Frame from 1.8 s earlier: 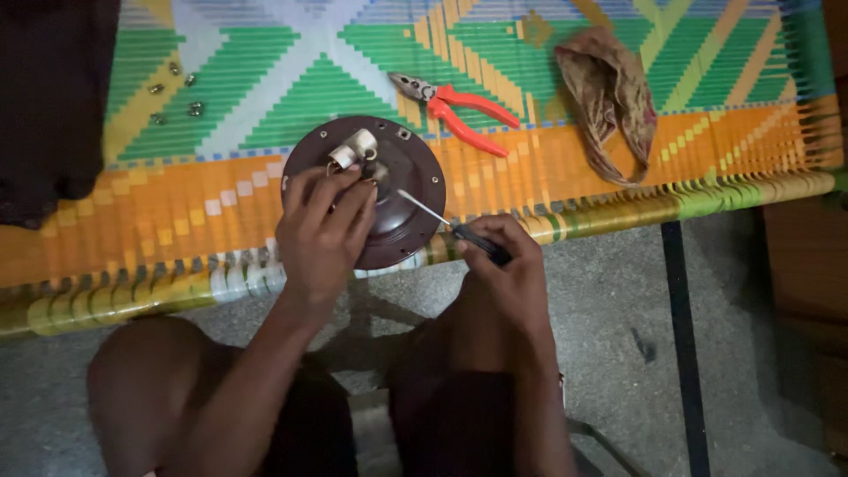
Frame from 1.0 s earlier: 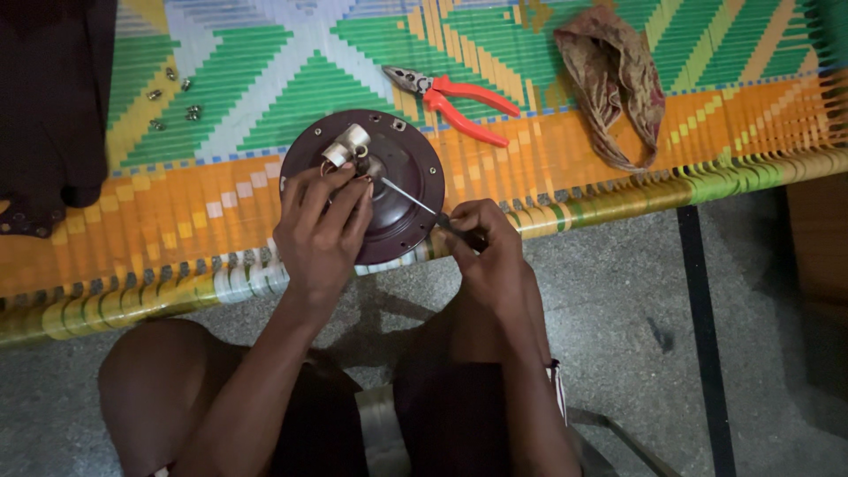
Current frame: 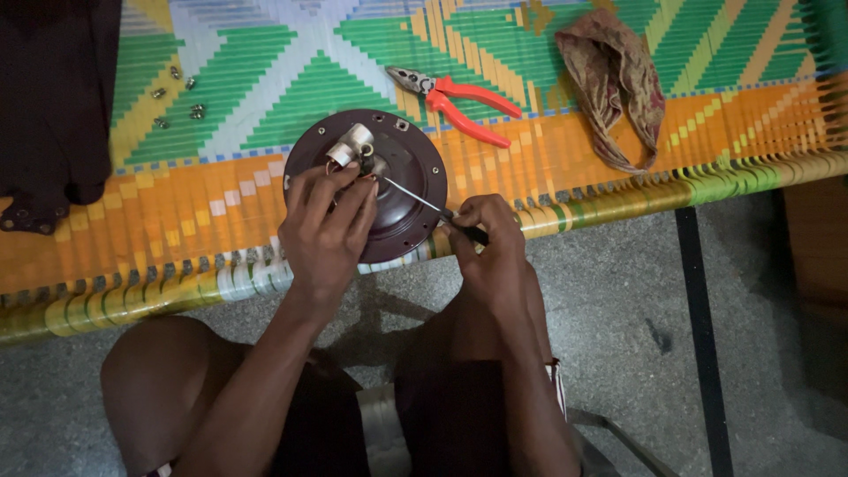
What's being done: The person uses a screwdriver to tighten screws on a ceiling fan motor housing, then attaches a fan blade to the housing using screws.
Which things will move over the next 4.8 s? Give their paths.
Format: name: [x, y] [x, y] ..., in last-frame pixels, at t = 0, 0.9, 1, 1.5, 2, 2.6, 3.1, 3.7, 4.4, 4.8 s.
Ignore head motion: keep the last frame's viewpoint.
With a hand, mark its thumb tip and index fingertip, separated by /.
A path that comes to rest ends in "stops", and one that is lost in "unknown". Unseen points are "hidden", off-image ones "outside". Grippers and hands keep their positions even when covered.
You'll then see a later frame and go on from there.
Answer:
dark brown ceiling fan motor housing: [366, 186] [365, 186] [365, 185] [364, 184] [366, 184] [363, 184] [365, 182] [363, 181] [362, 185] [389, 205]
black-handled screwdriver: [445, 215] [443, 214] [443, 213] [441, 208] [442, 212] [440, 213] [444, 208] [443, 205] [452, 153] [477, 169]
right hand: [445, 227]/[461, 225] [445, 226]/[460, 221] [445, 222]/[460, 217] [442, 224]/[454, 208] [439, 218]/[462, 201] [440, 223]/[459, 212] [453, 217]/[466, 211] [452, 201]/[460, 201] [419, 167]/[444, 178] [442, 180]/[451, 177]

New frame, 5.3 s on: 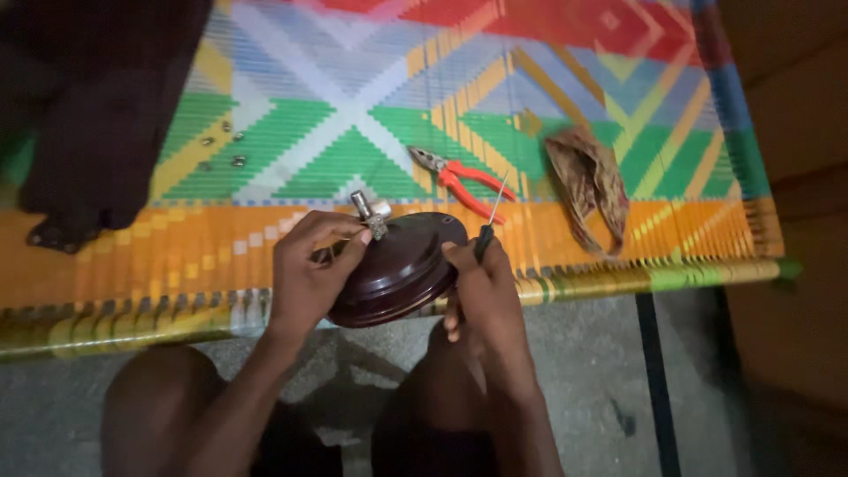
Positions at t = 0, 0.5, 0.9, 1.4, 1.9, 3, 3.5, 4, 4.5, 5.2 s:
dark brown ceiling fan motor housing: [396, 268] [390, 235] [394, 202] [393, 213] [390, 216] [399, 218] stops
black-handled screwdriver: [488, 229] [477, 146] [476, 52] [365, 94] [380, 151] [404, 170] [414, 170] [405, 170] [381, 160] [366, 161]
left hand: [367, 233]/[358, 225] [334, 205]/[332, 160] [346, 215]/[337, 154] [349, 215]/[353, 172] [347, 216]/[353, 170] [353, 228]/[364, 181] [366, 242]/[372, 180] [363, 237]/[369, 183] stops
right hand: [452, 244]/[458, 257] [447, 162]/[450, 173] [461, 66]/[467, 87] [378, 103]/[385, 91] [384, 131]/[393, 125] [407, 171]/[419, 153] [415, 176]/[424, 155] [410, 184]/[408, 165] [392, 167]/[379, 94] [402, 159]/[387, 122]

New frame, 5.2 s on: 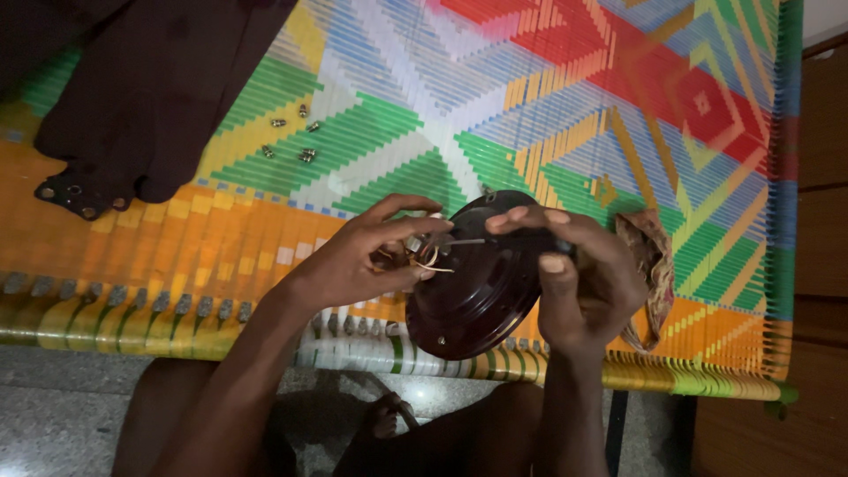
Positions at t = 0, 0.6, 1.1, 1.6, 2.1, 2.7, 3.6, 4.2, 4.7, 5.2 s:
right hand: [550, 253]/[550, 212] [515, 264]/[528, 237] [490, 261]/[529, 225] [535, 262]/[534, 223] [511, 275]/[549, 229] [520, 285]/[517, 226] [502, 289]/[531, 244] [537, 260]/[540, 231] [557, 256]/[544, 229] [554, 256]/[540, 228]

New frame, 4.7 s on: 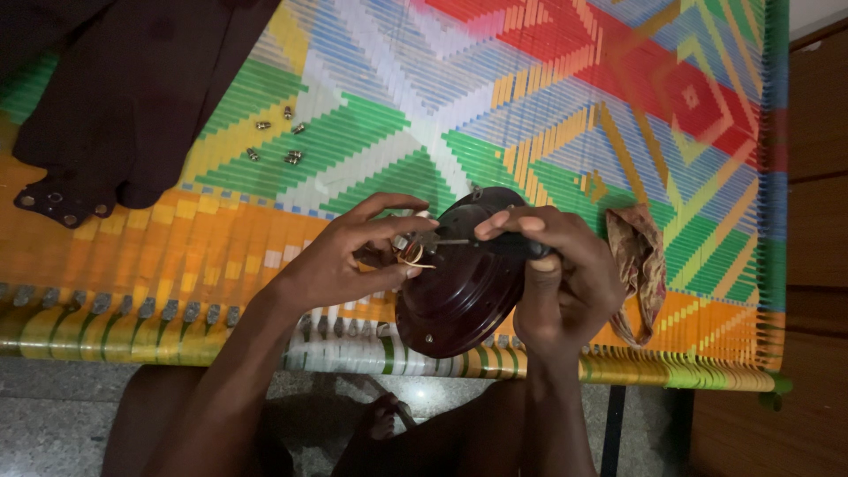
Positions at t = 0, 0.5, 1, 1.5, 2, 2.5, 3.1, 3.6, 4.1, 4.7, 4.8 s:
black-handled screwdriver: [493, 244] [488, 246] [487, 247] [487, 245] [486, 248] [483, 253] [538, 233] [515, 290] [485, 307] [488, 307] [492, 309]
left hand: [411, 277]/[433, 226] [410, 278]/[434, 227] [412, 277]/[434, 226] [411, 277]/[435, 225] [411, 278]/[435, 228] [411, 275]/[434, 224] [409, 280]/[446, 222] [438, 286]/[446, 260] [423, 285]/[446, 270] [445, 281]/[458, 266] [444, 283]/[462, 267]
right hand: [539, 249]/[525, 222] [535, 249]/[521, 222] [530, 249]/[521, 221] [530, 248]/[518, 220] [517, 241]/[499, 232] [502, 253]/[485, 254] [611, 219]/[603, 194] [573, 271]/[567, 251] [460, 300]/[472, 290] [461, 293]/[468, 280] [466, 293]/[470, 281]

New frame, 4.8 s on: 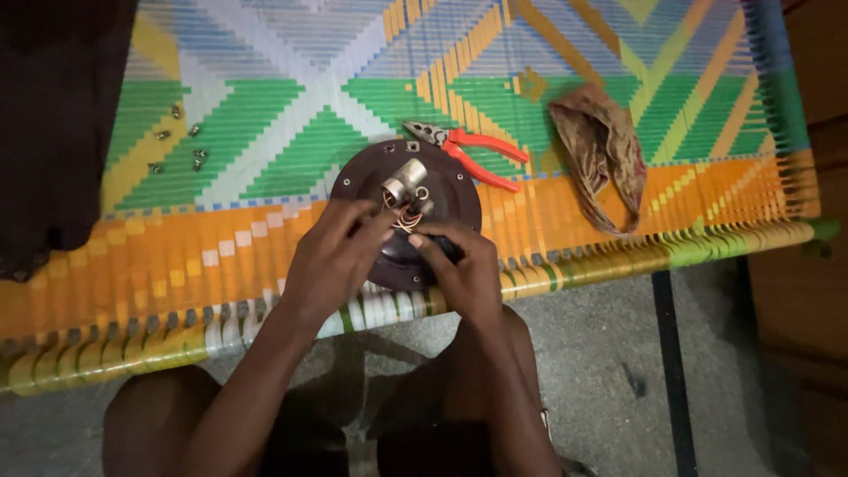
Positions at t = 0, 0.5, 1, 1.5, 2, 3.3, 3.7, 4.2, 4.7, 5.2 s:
black-handled screwdriver: [447, 246] [450, 242] [447, 241] [448, 239] [447, 237] [434, 256] [424, 255] [441, 255] [472, 254] [444, 255]
left hand: [386, 236]/[395, 214] [388, 236]/[398, 222] [389, 242]/[402, 225] [387, 240]/[405, 226] [391, 245]/[404, 228] [388, 241]/[399, 229] [385, 242]/[401, 222] [382, 241]/[396, 224] [386, 242]/[393, 227] [394, 238]/[400, 228]
right hand: [415, 239]/[416, 225] [421, 236]/[419, 232] [417, 239]/[415, 229] [421, 238]/[416, 234] [425, 238]/[418, 237] [413, 247]/[416, 234] [400, 248]/[405, 238] [417, 248]/[416, 236] [439, 244]/[440, 229] [410, 256]/[414, 249]

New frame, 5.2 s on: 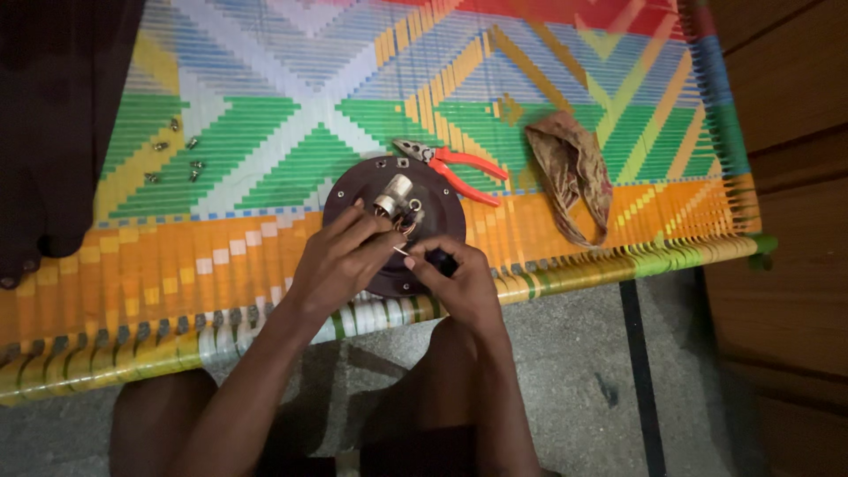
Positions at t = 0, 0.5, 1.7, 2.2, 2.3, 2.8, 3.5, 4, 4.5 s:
left hand: [395, 246]/[402, 236] [392, 251]/[400, 241] [398, 266]/[396, 243] [380, 263]/[406, 249] [391, 243]/[393, 225] [391, 242]/[397, 232] [382, 253]/[403, 238] stops
right hand: [410, 263]/[413, 257] [420, 261]/[416, 252] [410, 252]/[413, 241] [417, 247]/[416, 243] [418, 246]/[415, 243] [415, 248]/[413, 240] [412, 250]/[410, 242] [412, 250]/[417, 234] [416, 265]/[409, 248]

